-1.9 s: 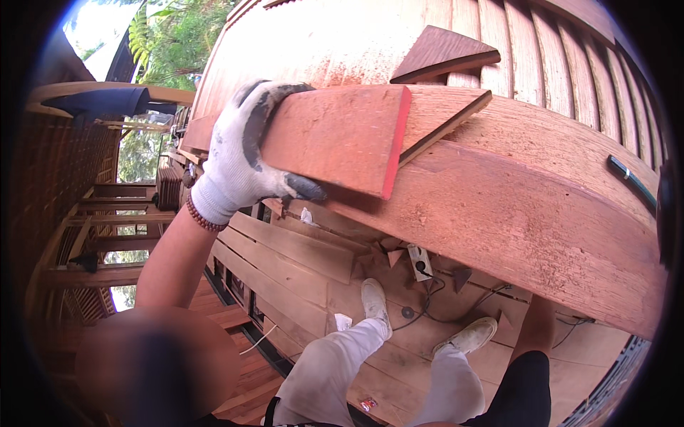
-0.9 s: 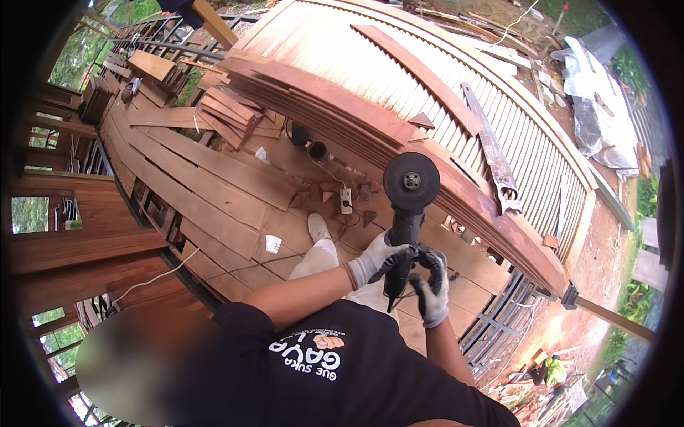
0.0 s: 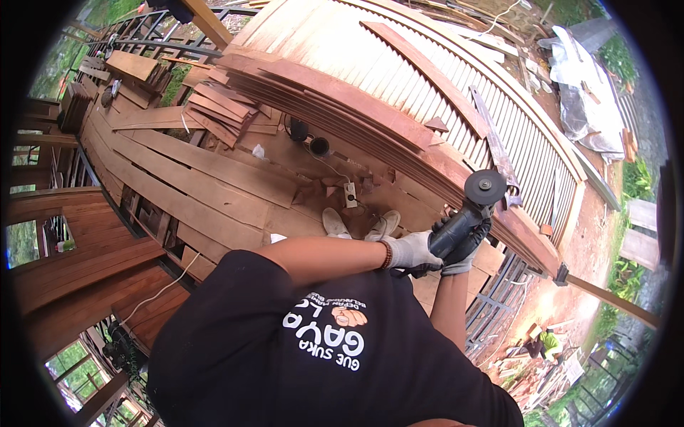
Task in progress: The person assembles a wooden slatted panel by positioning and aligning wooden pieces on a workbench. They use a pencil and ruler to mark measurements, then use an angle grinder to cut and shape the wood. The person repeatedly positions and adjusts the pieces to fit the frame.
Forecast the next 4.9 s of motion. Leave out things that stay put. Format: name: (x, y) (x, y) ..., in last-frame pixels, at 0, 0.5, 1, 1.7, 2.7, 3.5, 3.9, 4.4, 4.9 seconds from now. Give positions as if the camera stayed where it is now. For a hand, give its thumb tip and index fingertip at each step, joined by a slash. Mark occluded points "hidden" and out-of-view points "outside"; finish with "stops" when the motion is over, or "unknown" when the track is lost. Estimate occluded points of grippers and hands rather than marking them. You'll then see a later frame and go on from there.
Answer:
black angle grinder: (462, 222) (479, 181) (459, 192) (459, 187) (462, 189) (460, 184) stops
reddish wooden plank: (348, 96) (348, 96) (364, 107) stops
left hand: (443, 264)/(439, 245) (407, 127)/(402, 124) (396, 107)/(387, 106) stops
right hand: (490, 218)/(458, 210) (469, 176)/(474, 172) (451, 197)/(456, 191) (451, 194)/(456, 186) (455, 196)/(457, 189) (452, 190)/(455, 184) stops

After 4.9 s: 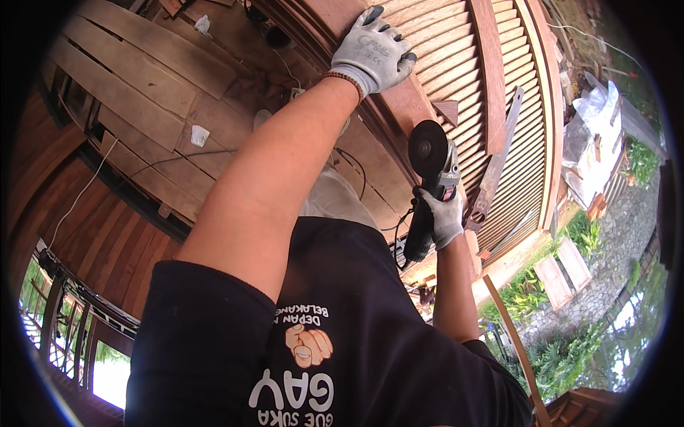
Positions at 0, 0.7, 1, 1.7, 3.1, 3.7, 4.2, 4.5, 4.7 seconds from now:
black angle grinder: (431, 188) (435, 179) (435, 180) (435, 178) (432, 187) (438, 171) (441, 156) (440, 164) (434, 181)
right hand: (417, 191)/(427, 181) (419, 182)/(429, 175) (420, 184)/(428, 177) (421, 181)/(431, 172) (418, 189)/(431, 178) (422, 174)/(432, 167) (427, 155)/(437, 150) (425, 166)/(435, 160) (420, 181)/(431, 173)

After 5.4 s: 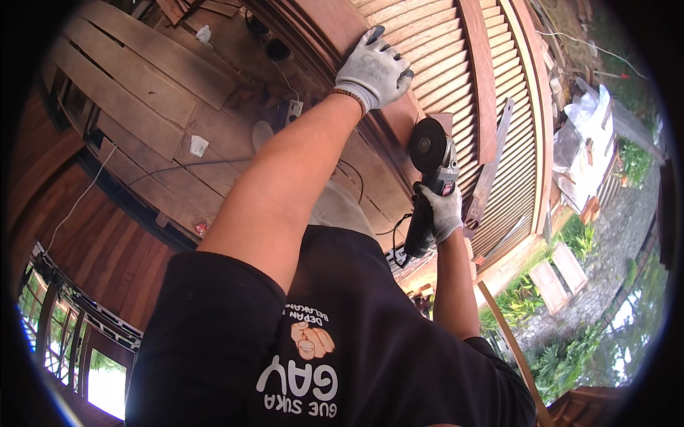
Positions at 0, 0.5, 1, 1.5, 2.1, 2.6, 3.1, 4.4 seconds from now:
black angle grinder: (431, 185) (436, 167) (434, 179) (426, 197) (435, 168) (430, 187) (425, 200) (439, 258)
reddish wooden plank: (357, 51) (356, 53) (358, 52) (358, 53) (357, 52) (359, 53) (358, 52) (351, 29)
left hand: (409, 74)/(399, 63) (409, 74)/(400, 64) (409, 74)/(401, 64) (408, 74)/(400, 63) (409, 73)/(401, 64) (410, 72)/(401, 62) (411, 72)/(401, 62) (324, 40)/(364, 20)
right hand: (417, 187)/(426, 180) (422, 169)/(432, 163) (419, 182)/(429, 176) (413, 199)/(425, 188) (421, 169)/(432, 163) (417, 188)/(427, 182) (413, 199)/(424, 190) (432, 253)/(439, 253)

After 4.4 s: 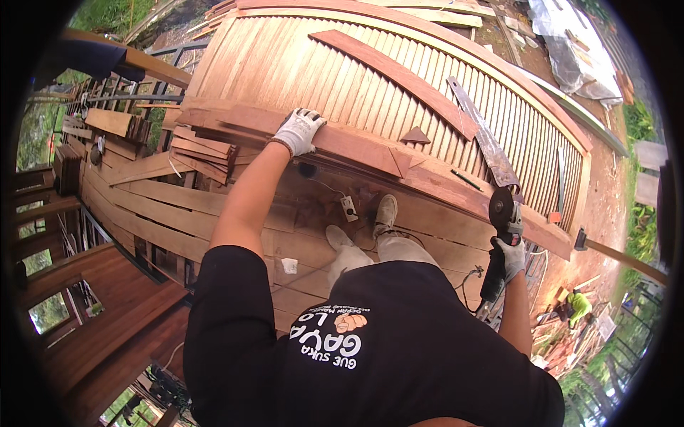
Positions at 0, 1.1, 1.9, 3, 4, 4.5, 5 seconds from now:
black angle grinder: (501, 239) (498, 261) (497, 244) (470, 204) (469, 206) (452, 202) (451, 199)
reddish wooden plank: (312, 135) (358, 97) stops
reddish wooden plank: (400, 75) (405, 76) (349, 107) (331, 132) (328, 148) stops
left hand: (312, 148)/(323, 121) (403, 101)/(419, 84) (350, 108)/(357, 104) (383, 160)/(368, 124) (373, 175)/(371, 138) (372, 142)/(364, 138) (373, 143)/(364, 139)
right hand: (492, 238)/(500, 235) (492, 259)/(499, 258) (488, 242)/(496, 237) (461, 213)/(467, 202) (459, 216)/(466, 206) (440, 209)/(448, 196) (442, 208)/(448, 197)

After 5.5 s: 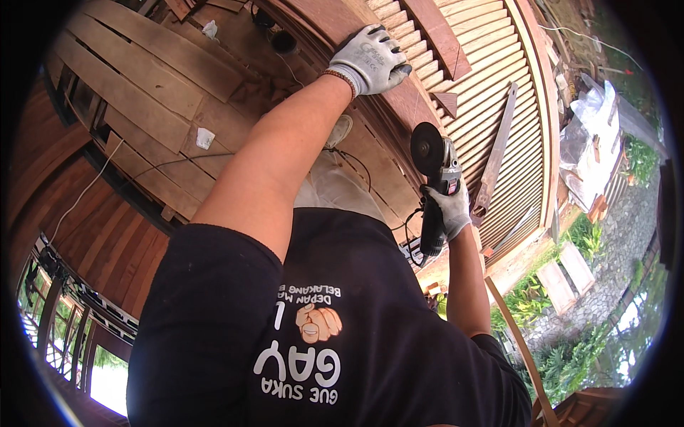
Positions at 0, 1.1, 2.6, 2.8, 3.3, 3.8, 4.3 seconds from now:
black angle grinder: (437, 185) (435, 183) (439, 178) (443, 169) (445, 155) (445, 157) (439, 178)
right hand: (422, 187)/(437, 176) (422, 185)/(433, 175) (425, 178)/(435, 172) (427, 172)/(436, 167) (431, 158)/(438, 151) (431, 159)/(439, 152) (425, 180)/(438, 171)

